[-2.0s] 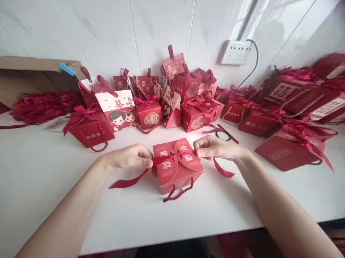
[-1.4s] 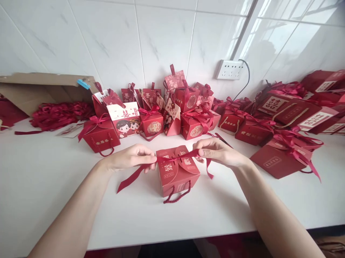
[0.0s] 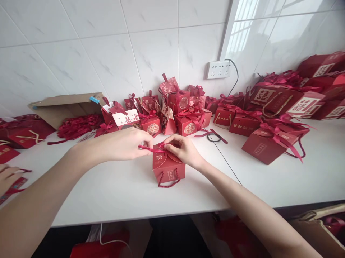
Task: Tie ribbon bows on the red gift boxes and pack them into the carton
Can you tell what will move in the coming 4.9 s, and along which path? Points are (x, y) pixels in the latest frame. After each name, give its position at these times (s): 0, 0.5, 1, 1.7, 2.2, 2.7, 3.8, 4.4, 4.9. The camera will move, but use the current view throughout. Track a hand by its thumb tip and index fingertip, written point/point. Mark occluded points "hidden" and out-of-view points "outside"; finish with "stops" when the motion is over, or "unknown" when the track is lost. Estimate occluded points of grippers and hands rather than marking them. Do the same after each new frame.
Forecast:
left hand: (153, 152)/(149, 154) (167, 136)/(166, 136) (162, 148)/(163, 149) (166, 145)/(167, 152) (163, 145)/(168, 149) (159, 143)/(154, 153) (157, 154)/(145, 159) (156, 155)/(144, 159) (154, 156)/(144, 161)
right hand: (165, 144)/(164, 146) (163, 148)/(172, 141) (166, 146)/(172, 146) (165, 145)/(170, 147) (168, 153)/(168, 152) (174, 149)/(172, 153) (171, 150)/(185, 160) (172, 156)/(185, 158) (179, 159)/(191, 157)

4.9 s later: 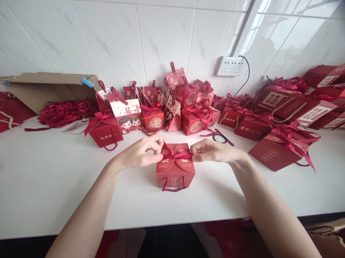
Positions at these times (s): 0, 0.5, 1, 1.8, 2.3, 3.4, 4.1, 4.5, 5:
left hand: (161, 156)/(150, 161) (172, 150)/(169, 150) (177, 157)/(175, 158) (178, 156)/(176, 157) (177, 156)/(174, 159) (167, 146)/(153, 156) (166, 153)/(156, 161) (164, 154)/(152, 160) (164, 154)/(152, 159)
right hand: (192, 161)/(204, 160) (195, 152)/(193, 157) (187, 133)/(190, 137) (168, 152)/(174, 144) (171, 147)/(173, 145) (181, 151)/(198, 160) (184, 155)/(192, 160) (188, 154)/(194, 161) (190, 153)/(194, 159)

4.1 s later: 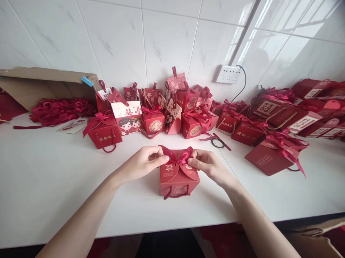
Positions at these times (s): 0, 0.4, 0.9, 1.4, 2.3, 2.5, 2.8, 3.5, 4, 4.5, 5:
red gift box with ribbon bow and rope handles: (178, 174) (179, 173) (180, 172) (178, 172) (179, 168) (177, 164) (177, 161) (174, 154) (173, 152) (172, 154) (170, 154)
left hand: (170, 156)/(158, 165) (167, 158)/(155, 163) (167, 158)/(154, 163) (169, 156)/(160, 158) (175, 175)/(166, 135) (166, 159)/(159, 129) (162, 145)/(157, 130) (157, 144)/(161, 145) (164, 152)/(158, 154) (162, 154)/(157, 154) (160, 150)/(156, 149)
right hand: (187, 159)/(194, 164) (191, 158)/(196, 165) (193, 157)/(196, 164) (198, 148)/(200, 152) (195, 141)/(187, 141) (192, 141)/(184, 145) (197, 137)/(191, 143) (182, 171)/(183, 133) (179, 165)/(185, 132) (178, 168)/(182, 135) (178, 168)/(182, 134)

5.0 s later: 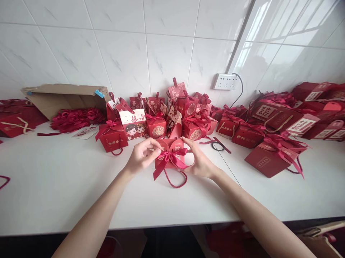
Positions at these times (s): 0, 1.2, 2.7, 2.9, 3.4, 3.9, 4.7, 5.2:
red gift box with ribbon bow and rope handles: (170, 155) (172, 152) (270, 202) outside hidden hidden outside outside
left hand: (162, 151)/(158, 151) (158, 147)/(153, 154) (288, 224)/(279, 246) (229, 155)/(219, 166) outside outside outside outside
right hand: (179, 169)/(181, 138) (179, 167)/(183, 136) (263, 227)/outside unknown

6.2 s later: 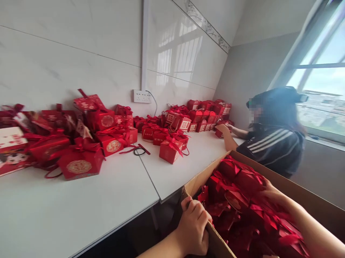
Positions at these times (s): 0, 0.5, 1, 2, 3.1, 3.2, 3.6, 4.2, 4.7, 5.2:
red hexagonal gift box with round gold emblem: (81, 161) (81, 161) (82, 166) (71, 165) (46, 175) (36, 177) (2, 200) (29, 218) (36, 224) (9, 211)
left hand: (208, 231)/(211, 223) (111, 188)/(116, 173) (60, 170)/(58, 161) (70, 177)/(54, 153) outside outside outside (26, 196)/(37, 191) (27, 200)/(28, 205) (11, 177)/(13, 175)

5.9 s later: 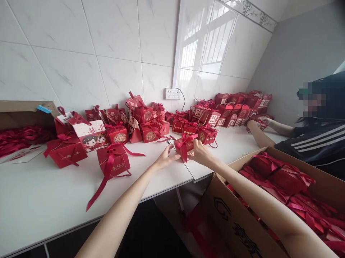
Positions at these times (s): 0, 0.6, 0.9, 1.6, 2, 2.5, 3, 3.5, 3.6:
red gift box with ribbon bow and white label: (185, 148) (169, 164) (168, 166) (168, 165) (168, 167) (169, 167) (168, 164) (215, 156) (230, 156)
left hand: (182, 155)/(174, 143) (163, 162)/(158, 150) (163, 154)/(162, 146) (159, 154)/(151, 162) (157, 152)/(156, 157) (156, 154)/(156, 160) (153, 165)/(152, 159) (155, 168)/(156, 162) (156, 168)/(157, 162)
right hand: (188, 156)/(189, 143) (180, 177)/(177, 162) (179, 150)/(184, 155) (170, 144)/(172, 147) (172, 151)/(176, 152) (178, 156)/(178, 156) (173, 171)/(167, 148) (232, 149)/(216, 153) (242, 155)/(231, 150)

